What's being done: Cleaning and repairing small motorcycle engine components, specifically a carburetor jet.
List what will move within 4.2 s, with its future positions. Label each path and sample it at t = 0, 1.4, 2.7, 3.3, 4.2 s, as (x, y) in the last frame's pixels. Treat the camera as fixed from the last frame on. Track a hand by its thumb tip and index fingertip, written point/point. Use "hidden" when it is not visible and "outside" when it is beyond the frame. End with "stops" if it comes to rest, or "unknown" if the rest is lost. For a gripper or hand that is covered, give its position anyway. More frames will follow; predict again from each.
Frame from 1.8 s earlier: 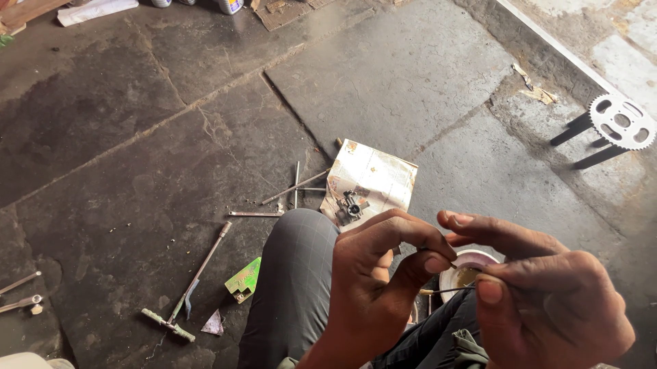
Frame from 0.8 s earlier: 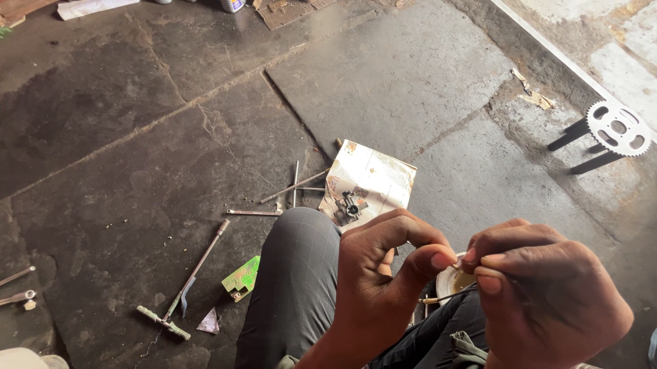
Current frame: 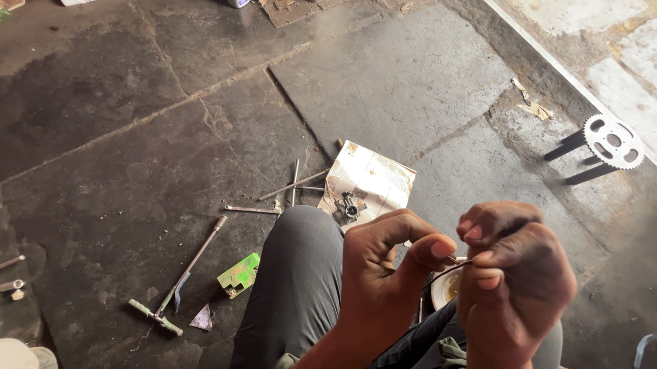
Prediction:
small metal carburetor jet: (452, 259) hidden hidden hidden (408, 207)
thin black wire: (452, 269) (465, 276) (551, 270) (545, 278) (476, 247)
left hand: (451, 239)/(447, 255) (458, 250)/(446, 233) (421, 208)/(422, 199) (441, 217)/(451, 214) (388, 189)/(405, 199)
right hand: (483, 274)/(481, 264) (495, 242)/(501, 245) (575, 230)/(583, 230) (589, 229)/(596, 240) (441, 236)/(457, 238)

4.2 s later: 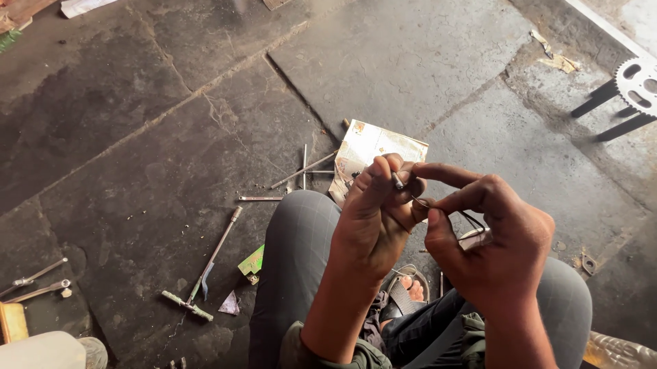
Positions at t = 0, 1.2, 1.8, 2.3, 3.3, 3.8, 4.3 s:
small metal carburetor jet: (396, 180) (405, 187) (405, 187) (407, 188) (409, 190) stops
thin black wire: (467, 216) (465, 222) (468, 223) (470, 223) (470, 224) (472, 228) (474, 229)
left hand: (372, 164)/(393, 173) (380, 169)/(397, 184) (381, 168)/(398, 182) (383, 169)/(398, 183) (386, 170)/(402, 185) (384, 172)/(401, 189) (386, 173)/(403, 195)

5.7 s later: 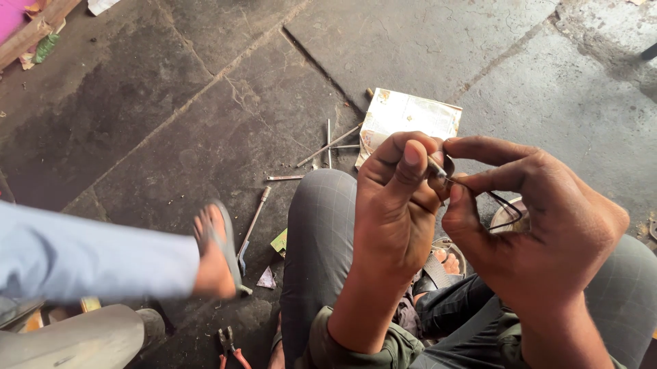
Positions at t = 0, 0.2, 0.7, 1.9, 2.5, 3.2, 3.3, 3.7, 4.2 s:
small metal carburetor jet: (435, 167) (438, 168) (439, 168) (453, 164) (430, 159) (433, 161) (438, 163) (443, 164) (450, 165)
thin black wire: (504, 203) (503, 202) (502, 202) (508, 199) (499, 206) (489, 212) (477, 208) stops
left hand: (404, 149)/(428, 155) (409, 152)/(430, 152) (416, 158)/(424, 150) (450, 169)/(421, 141) (424, 164)/(401, 139) (428, 166)/(406, 149) (432, 168)/(408, 148) (439, 170)/(409, 149) (443, 173)/(414, 144)
right hand: (452, 178)/(475, 182) (453, 179)/(473, 180) (449, 175)/(472, 179) (457, 169)/(484, 175) (455, 167)/(469, 148) (466, 164)/(484, 161) (469, 161)/(489, 166) (472, 160)/(493, 170) (475, 167)/(496, 173)

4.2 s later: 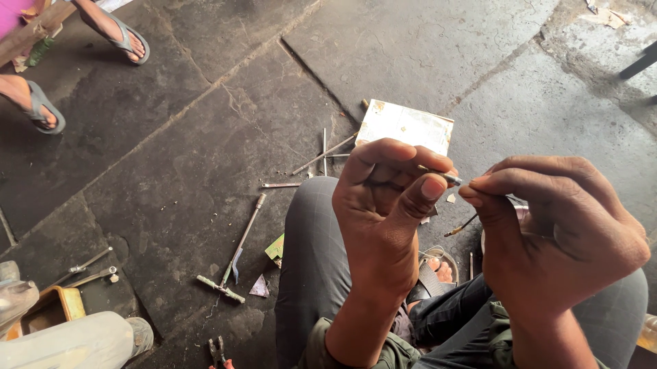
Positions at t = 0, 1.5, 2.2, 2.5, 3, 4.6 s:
thin black wire: (473, 218) (474, 214) (467, 203) (513, 198) (470, 209) hidden
left hand: (437, 183)/(409, 155) (436, 179)/(412, 148) (431, 174)/(414, 152) (433, 174)/(415, 155) (442, 176)/(420, 152) (449, 167)/(457, 173)
right hand: (468, 177)/(488, 183) (477, 172)/(493, 183) (467, 172)/(488, 169) (466, 170)/(485, 173) (472, 172)/(487, 178) unknown

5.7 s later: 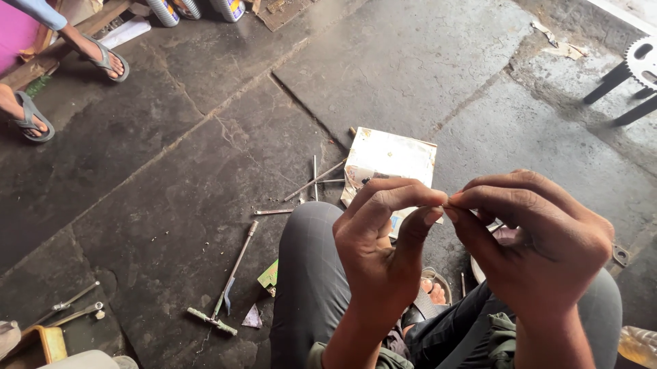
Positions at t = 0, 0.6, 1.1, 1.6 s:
left hand: (438, 205)/(434, 200) (431, 204)/(421, 178) (431, 204)/(418, 178) (436, 202)/(421, 174)

